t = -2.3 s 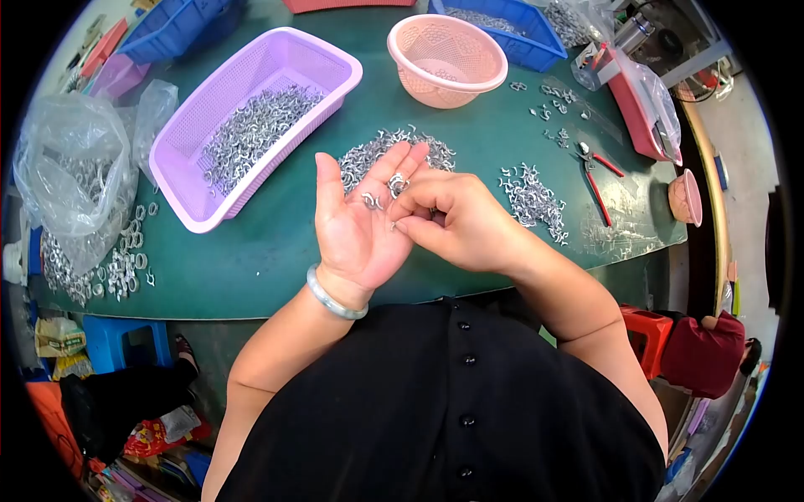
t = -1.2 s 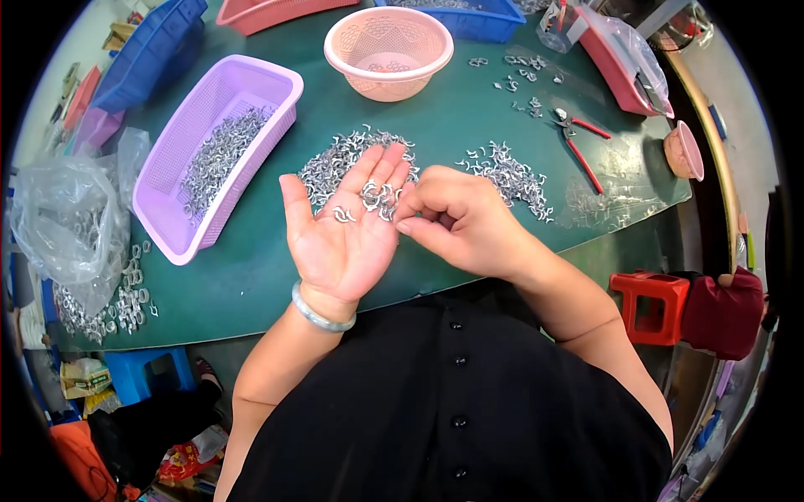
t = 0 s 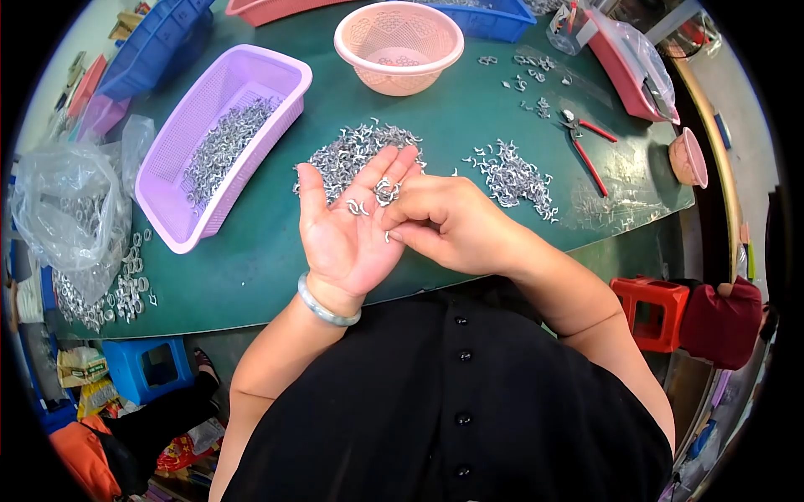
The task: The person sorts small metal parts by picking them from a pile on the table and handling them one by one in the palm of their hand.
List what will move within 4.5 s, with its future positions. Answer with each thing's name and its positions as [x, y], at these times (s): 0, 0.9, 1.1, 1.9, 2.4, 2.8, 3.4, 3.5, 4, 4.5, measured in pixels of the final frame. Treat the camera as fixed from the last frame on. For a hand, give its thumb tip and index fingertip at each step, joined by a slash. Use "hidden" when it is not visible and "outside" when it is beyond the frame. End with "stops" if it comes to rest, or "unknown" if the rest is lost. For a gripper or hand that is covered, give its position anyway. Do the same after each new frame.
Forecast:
right hand: [401, 237]/[389, 228] [452, 188]/[444, 185] [446, 195]/[440, 185] [413, 221]/[411, 212] [417, 223]/[410, 198] [419, 218]/[416, 211] [414, 213]/[406, 198] [414, 216]/[409, 202] [426, 191]/[420, 191] [456, 171]/[447, 172]

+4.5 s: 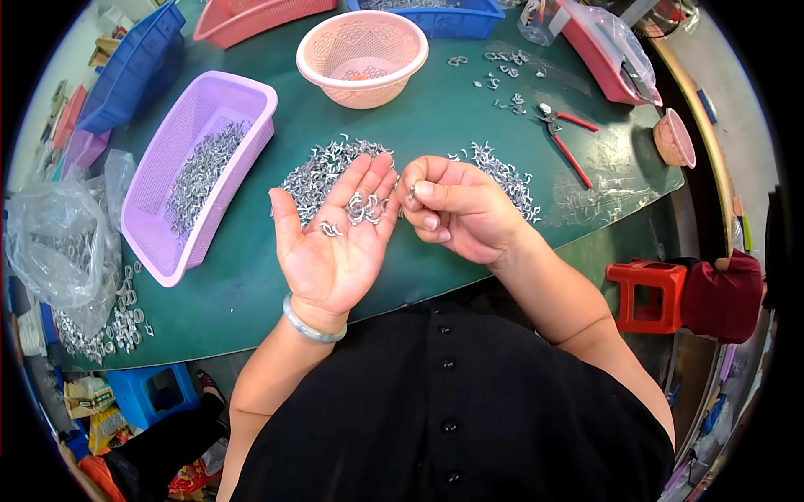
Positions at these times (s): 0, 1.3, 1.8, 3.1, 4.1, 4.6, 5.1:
right hand: [423, 186]/[414, 187] [391, 232]/[382, 225] [387, 239]/[379, 229] [396, 220]/[389, 209] [399, 206]/[390, 203] [421, 183]/[414, 176] [395, 218]/[386, 210]

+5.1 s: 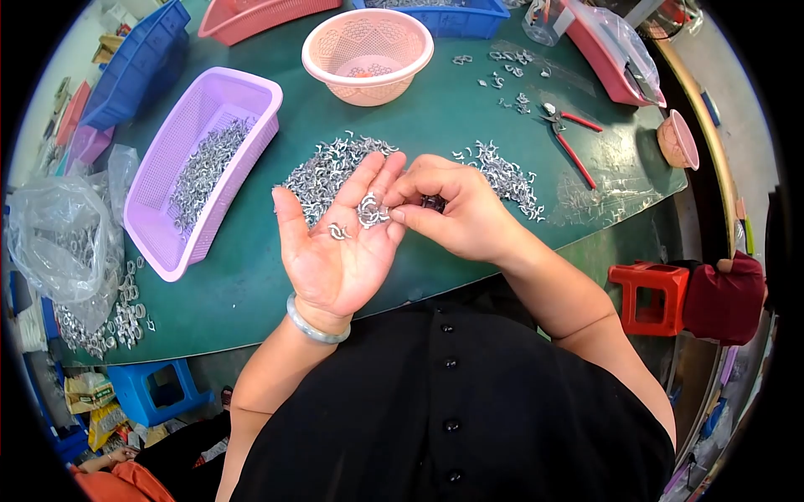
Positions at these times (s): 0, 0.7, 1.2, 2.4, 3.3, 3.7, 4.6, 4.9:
handful of small curved metal parts: [366, 215] [363, 216] [360, 218] [305, 233] [326, 232] stops
left hand: [272, 188]/[384, 155] [273, 189]/[380, 157] [271, 191]/[377, 157] [231, 214]/[320, 174] [237, 213]/[337, 167] [239, 211]/[336, 165] unknown
right hand: [399, 214]/[391, 206] [401, 212]/[393, 206] [411, 210]/[399, 200] [157, 153]/[166, 135] [359, 247]/[340, 232] [363, 250]/[339, 239] [357, 253]/[351, 246] [357, 257]/[353, 253]

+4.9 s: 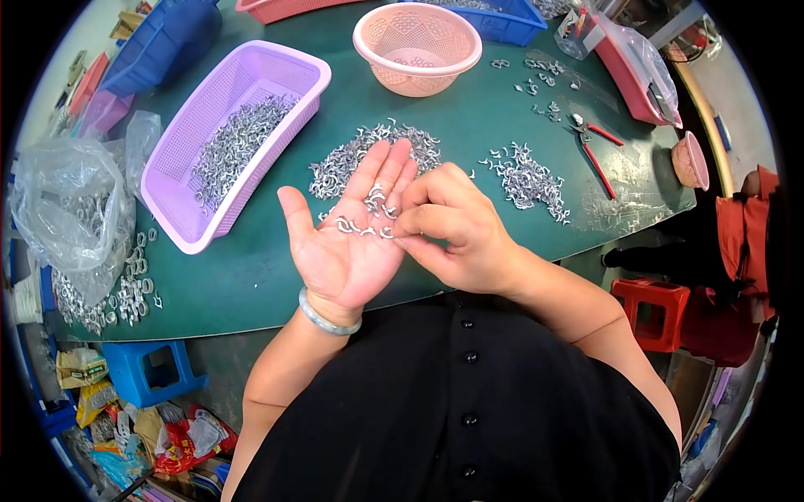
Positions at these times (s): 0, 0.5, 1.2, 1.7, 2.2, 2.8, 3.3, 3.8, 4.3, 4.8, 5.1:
left hand: [273, 184]/[389, 144] [276, 183]/[388, 144] [277, 184]/[392, 146] [271, 186]/[386, 144] [273, 185]/[385, 145] [270, 192]/[373, 143] unknown
right hand: [405, 240]/[405, 234] [411, 236]/[403, 222] [403, 248]/[395, 233] [406, 249]/[404, 233] [406, 241]/[407, 231] [396, 252]/[405, 236] [395, 249]/[401, 238] [416, 218]/[407, 205] [403, 220]/[403, 212] [412, 208]/[412, 209] [418, 199]/[416, 186]

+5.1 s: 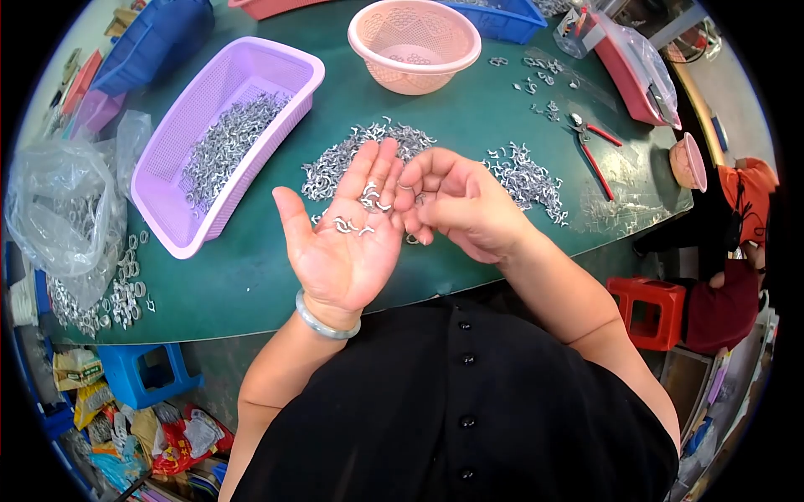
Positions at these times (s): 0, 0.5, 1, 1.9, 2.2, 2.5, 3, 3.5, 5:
handful of small curved metal parts: [366, 208] [365, 213] [356, 215] [319, 228] [332, 228] [336, 233] stops
left hand: [269, 187]/[377, 145] [269, 193]/[380, 149] [266, 192]/[372, 148] [237, 205]/[335, 158] [244, 201]/[352, 157] [246, 202]/[363, 159] [249, 198]/[368, 157] [250, 199]/[370, 160] [254, 192]/[376, 157]
right hand: [415, 204]/[413, 190] [403, 219]/[405, 213] [406, 228]/[410, 217] [256, 142]/[246, 138] [353, 191]/[331, 192] [367, 204]/[347, 203] [373, 206]/[360, 202] [366, 203]/[364, 203] [376, 208]/[367, 209]

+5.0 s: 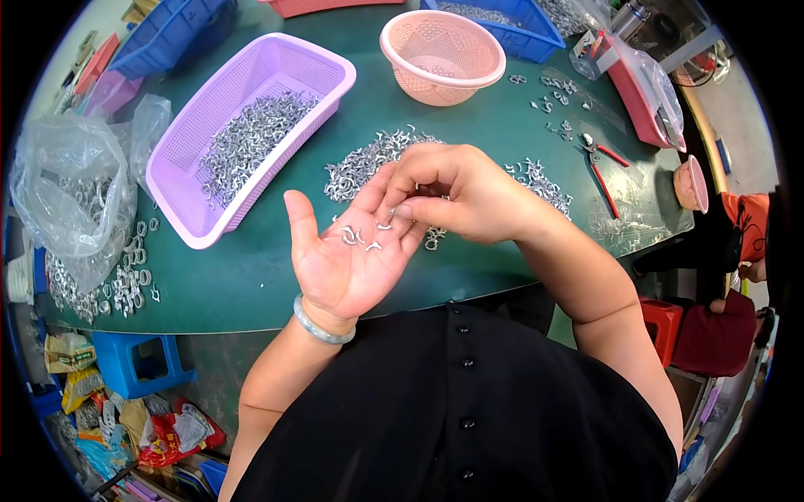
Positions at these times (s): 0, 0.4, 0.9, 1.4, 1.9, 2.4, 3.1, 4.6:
left hand: [284, 186]/[405, 163] [282, 189]/[402, 163] [287, 188]/[403, 166] [285, 188]/[399, 164] [290, 187]/[402, 166] [295, 185]/[408, 164] [301, 187]/[405, 166] [304, 188]/[412, 172]
right hand: [406, 212]/[398, 212] [431, 185]/[415, 182] [417, 211]/[404, 212] [407, 223]/[396, 212] [395, 229]/[393, 221] [398, 224]/[396, 222] [418, 210]/[410, 213] [388, 240]/[372, 229]

